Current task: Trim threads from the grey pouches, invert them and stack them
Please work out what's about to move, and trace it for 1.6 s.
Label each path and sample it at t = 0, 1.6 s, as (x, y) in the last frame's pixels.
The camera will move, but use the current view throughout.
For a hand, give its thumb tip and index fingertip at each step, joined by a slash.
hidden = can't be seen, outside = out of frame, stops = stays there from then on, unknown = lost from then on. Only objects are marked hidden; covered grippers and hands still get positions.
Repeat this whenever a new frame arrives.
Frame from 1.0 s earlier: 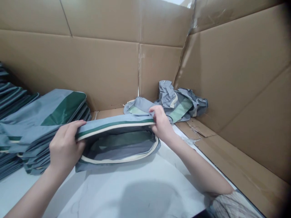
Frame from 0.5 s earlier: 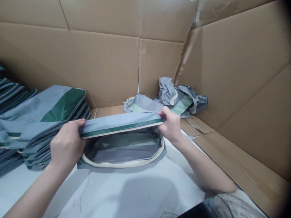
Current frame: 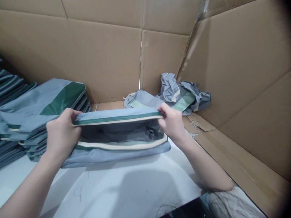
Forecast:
grey zip pouch with green trim: (119, 138) (130, 127)
left hand: (79, 125)/(83, 116) (90, 130)/(96, 128)

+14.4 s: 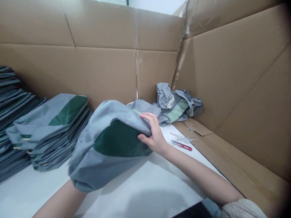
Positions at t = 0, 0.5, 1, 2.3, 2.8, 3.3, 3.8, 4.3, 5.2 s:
grey zip pouch with green trim: (111, 144) (71, 174) (126, 151) (125, 155) (128, 158) (135, 161) (133, 167) (129, 172) (129, 168)
right hand: (136, 138)/(138, 118) (105, 159)/(104, 104) (121, 140)/(130, 119) (148, 163)/(154, 162) (152, 150)/(151, 136) (158, 142)/(160, 142) (161, 142)/(162, 144) stops

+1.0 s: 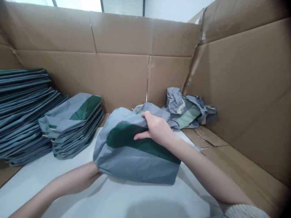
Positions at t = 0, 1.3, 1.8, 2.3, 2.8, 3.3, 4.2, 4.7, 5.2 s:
grey zip pouch with green trim: (135, 150) (134, 154) (137, 157) (143, 161) (141, 166) (137, 170) (138, 166) (128, 164) (134, 172)
right hand: (132, 138)/(142, 120) (156, 165)/(162, 165) (161, 152)/(161, 139) (167, 145)/(170, 146) (170, 146)/(172, 148) (168, 146)/(170, 148) (169, 148)/(171, 150) (157, 172)/(151, 172) (154, 143)/(156, 142)

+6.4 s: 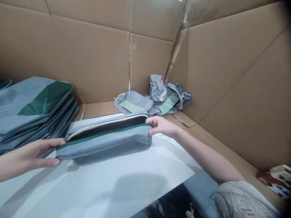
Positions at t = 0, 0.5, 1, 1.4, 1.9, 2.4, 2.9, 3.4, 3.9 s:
grey zip pouch with green trim: (107, 139) (105, 141) (113, 146) (116, 150) (125, 149) (123, 150) (114, 149) (114, 139) (115, 147)
right hand: (148, 136)/(149, 132) (146, 139)/(147, 140) (147, 141)/(149, 140) (148, 139)/(155, 138) (150, 139)/(158, 139) (147, 139)/(156, 137) (147, 143)/(140, 133) (139, 145)/(131, 145) (145, 133)/(144, 114)

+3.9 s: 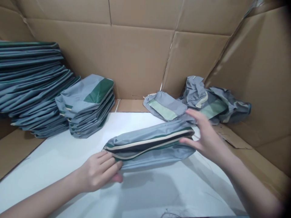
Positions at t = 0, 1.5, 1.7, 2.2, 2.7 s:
grey zip pouch with green trim: (150, 145) (152, 143) (145, 139) (152, 138) (152, 142)
left hand: (119, 170)/(120, 164) (109, 117)/(111, 115) (101, 109)/(101, 105) (108, 121)/(117, 109) (111, 123)/(116, 115)
right hand: (182, 140)/(184, 119) (197, 137)/(190, 130) (194, 136)/(185, 130) (194, 131)/(190, 120) (191, 131)/(184, 121)

